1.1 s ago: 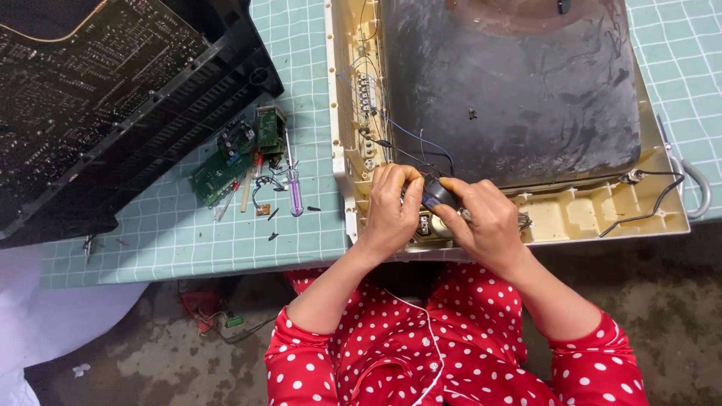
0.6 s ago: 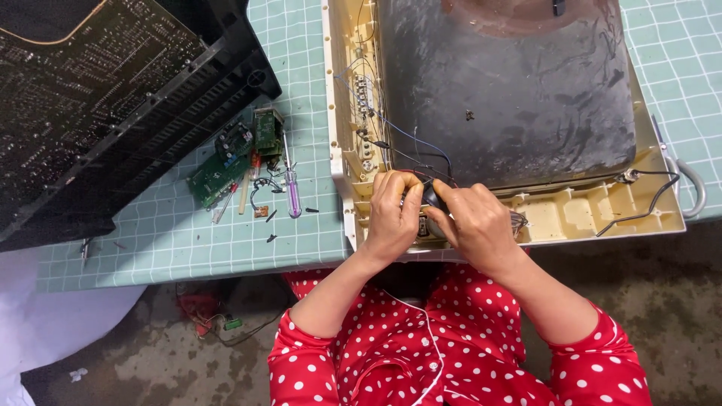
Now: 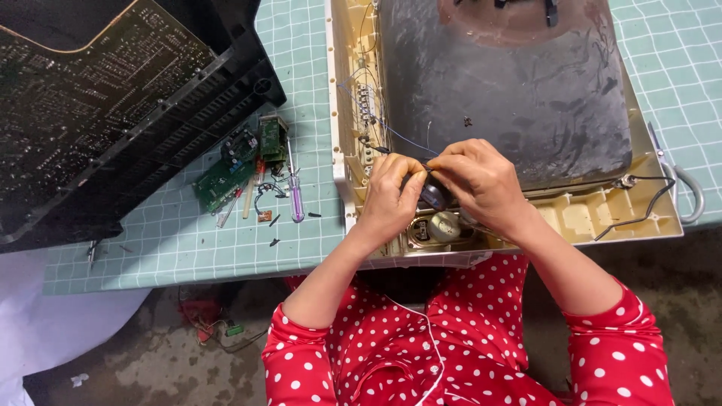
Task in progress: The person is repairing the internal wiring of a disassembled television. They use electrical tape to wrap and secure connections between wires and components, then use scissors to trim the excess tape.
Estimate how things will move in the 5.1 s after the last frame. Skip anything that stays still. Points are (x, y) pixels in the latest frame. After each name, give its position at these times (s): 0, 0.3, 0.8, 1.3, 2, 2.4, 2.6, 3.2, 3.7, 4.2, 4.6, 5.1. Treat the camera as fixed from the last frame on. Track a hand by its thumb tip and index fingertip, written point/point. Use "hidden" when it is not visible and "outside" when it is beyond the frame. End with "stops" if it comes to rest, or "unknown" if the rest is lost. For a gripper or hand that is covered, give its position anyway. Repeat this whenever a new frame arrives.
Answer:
left hand: (421, 174)/(421, 177) (425, 171)/(425, 169) (428, 177)/(424, 172) (421, 176)/(419, 177) (419, 184)/(418, 187) (422, 186)/(419, 181) (423, 189)/(419, 187) (416, 193)/(414, 193) (412, 197)/(408, 198) (411, 195)/(407, 201) (413, 195)/(411, 200) (415, 196)/(413, 199)
right hand: (435, 169)/(434, 163) (437, 166)/(436, 165) (435, 170)/(443, 173) (431, 176)/(438, 178) (430, 176)/(430, 176) (430, 176)/(434, 177) (430, 180)/(437, 181) (455, 187)/(451, 178) (503, 224)/(498, 222) outside (661, 191)/(680, 182) (674, 188)/(695, 172)

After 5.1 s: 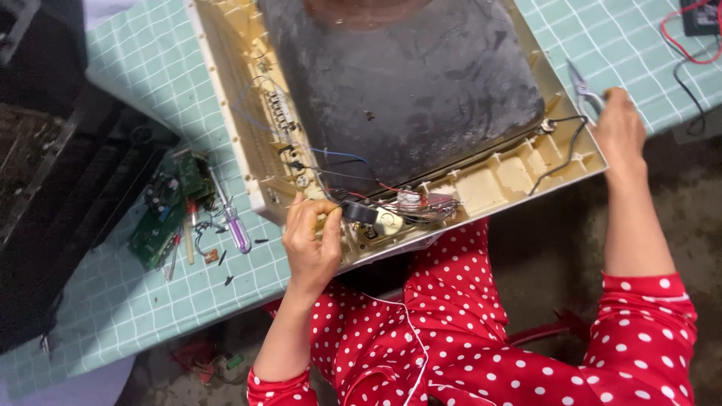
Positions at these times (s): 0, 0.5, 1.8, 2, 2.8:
black electrical tape roll: (360, 213) (355, 223) (348, 242) stops
gray-handled metal scissors: (589, 97) (635, 132) (414, 197) stops
right hand: (596, 118)/(611, 97) (596, 199)/(600, 95) (427, 217)/(399, 173) (426, 215)/(395, 175) (426, 219)/(399, 184)

